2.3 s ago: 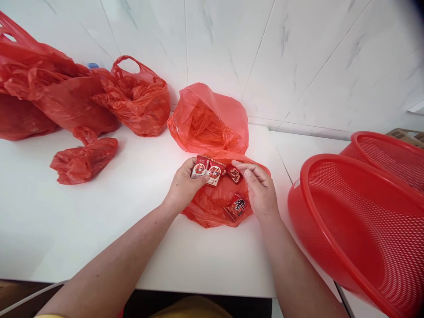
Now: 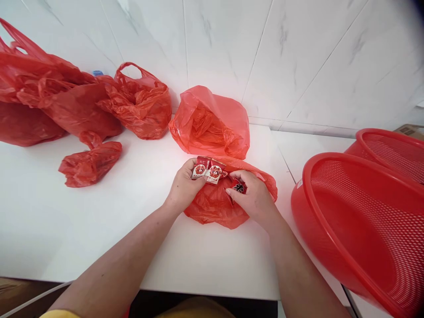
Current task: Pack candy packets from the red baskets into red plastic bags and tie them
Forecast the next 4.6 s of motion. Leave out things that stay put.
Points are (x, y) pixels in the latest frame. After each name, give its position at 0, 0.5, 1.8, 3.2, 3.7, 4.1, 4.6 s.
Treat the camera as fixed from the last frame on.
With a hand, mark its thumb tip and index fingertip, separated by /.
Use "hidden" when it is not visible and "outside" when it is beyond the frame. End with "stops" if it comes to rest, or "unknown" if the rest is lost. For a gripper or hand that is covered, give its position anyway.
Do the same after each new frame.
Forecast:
left hand: (213, 175)/(209, 163) (211, 177)/(209, 163) (211, 177)/(208, 164) (219, 184)/(217, 169) (217, 185)/(220, 167) (217, 184)/(218, 164) (217, 181)/(218, 166)
right hand: (230, 189)/(229, 177) (232, 190)/(228, 179) (231, 190)/(225, 182) (226, 186)/(225, 190) stops

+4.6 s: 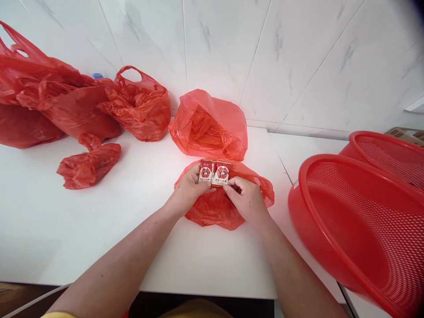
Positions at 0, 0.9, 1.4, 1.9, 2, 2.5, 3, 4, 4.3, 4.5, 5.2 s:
red and white candy packet: (206, 172) (208, 174) (210, 184) (212, 196) stops
red and white candy packet: (221, 174) (224, 177) (234, 191) (226, 204) stops
dark red candy packet: hidden hidden hidden hidden hidden (235, 182) (235, 183) (243, 178) (245, 183) (247, 181) (238, 178)
left hand: (216, 182)/(217, 167) (219, 186)/(220, 171) (217, 187)/(224, 177) (200, 179)/(213, 173) (200, 179)/(215, 176) (213, 183)/(219, 181) (213, 176)/(218, 175) (213, 173)/(208, 168) (215, 176)/(210, 169) (215, 177)/(212, 168) (215, 177)/(216, 169)
right hand: (226, 186)/(226, 191) (226, 184)/(224, 175) (243, 186)/(231, 182) (242, 188)/(231, 184) (242, 190)/(231, 189) (233, 188)/(235, 180) (233, 188)/(233, 182) (249, 169)/(239, 164) (250, 169)/(236, 167) (248, 172)/(236, 169) (235, 179)/(233, 174)

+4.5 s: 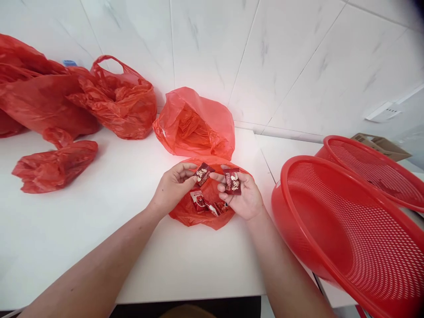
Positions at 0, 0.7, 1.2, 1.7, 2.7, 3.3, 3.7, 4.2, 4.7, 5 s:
dark red candy packet: (202, 174) (201, 173) (201, 173) (200, 172) (199, 172) (197, 170) (196, 170) (202, 169) (209, 184) hidden
dark red candy packet: (233, 182) (225, 179) (222, 180) (223, 179) (223, 178) (215, 179) (223, 179) (223, 178) (219, 175) (219, 172)
left hand: (201, 177)/(198, 169) (201, 178)/(202, 169) (202, 176)/(202, 170) (198, 177)/(201, 170) (191, 172)/(195, 164) (190, 171)/(194, 169) (189, 171)/(192, 167) (197, 172)/(200, 167) (189, 181)/(192, 180) (184, 180)/(195, 168)
right hand: (234, 173)/(223, 170) (222, 180)/(219, 174) (219, 182)/(219, 172) (220, 182)/(220, 174) (219, 181)/(220, 173) (217, 184)/(213, 176) (225, 181)/(221, 177) (224, 180)/(221, 176) (220, 180)/(214, 175) (211, 184)/(207, 179)

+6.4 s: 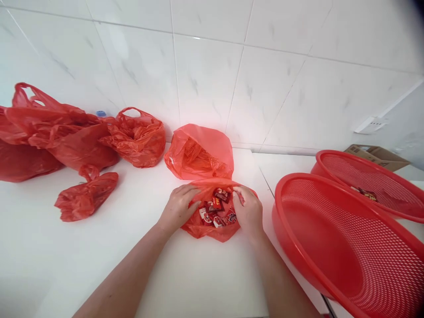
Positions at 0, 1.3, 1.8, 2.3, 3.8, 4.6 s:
left hand: (198, 200)/(202, 192) (195, 198)/(191, 186) (187, 197)/(185, 180) (188, 198)/(191, 184) (189, 199)/(191, 185) (200, 220)/(207, 190)
right hand: (237, 193)/(232, 189) (263, 220)/(257, 221) (239, 200)/(237, 186) (225, 215)/(223, 209) (243, 200)/(240, 200) (236, 203)/(234, 203)

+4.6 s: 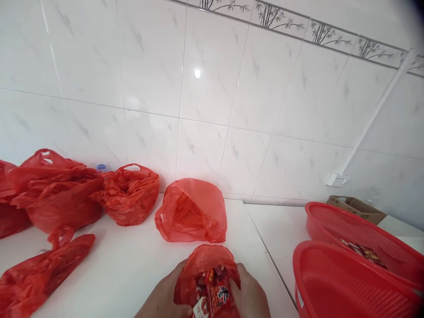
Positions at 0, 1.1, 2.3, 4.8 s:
red plastic bag with candy: (208, 284) (207, 289) (209, 293) (210, 269)
left hand: (190, 311)/(200, 258) (189, 291)/(188, 256) (185, 281)/(182, 251) (199, 262)/(202, 253)
right hand: (234, 277)/(231, 276) (231, 279)/(231, 279) (239, 271)/(236, 278) (234, 247)/(229, 240)

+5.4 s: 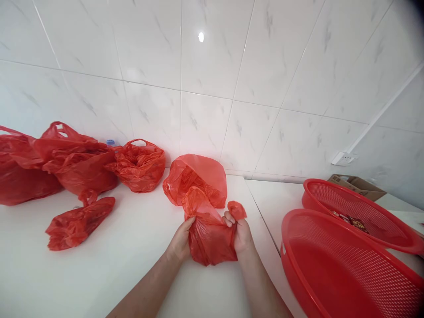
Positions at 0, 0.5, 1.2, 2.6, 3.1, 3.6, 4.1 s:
red plastic bag with candy: (211, 234) (210, 243) (215, 246) stops
left hand: (199, 216)/(208, 216) (204, 222)/(208, 222) (214, 232)/(211, 212) (211, 226)/(214, 226) (204, 221)/(207, 219) (202, 220)/(205, 217) (205, 220)/(210, 222)

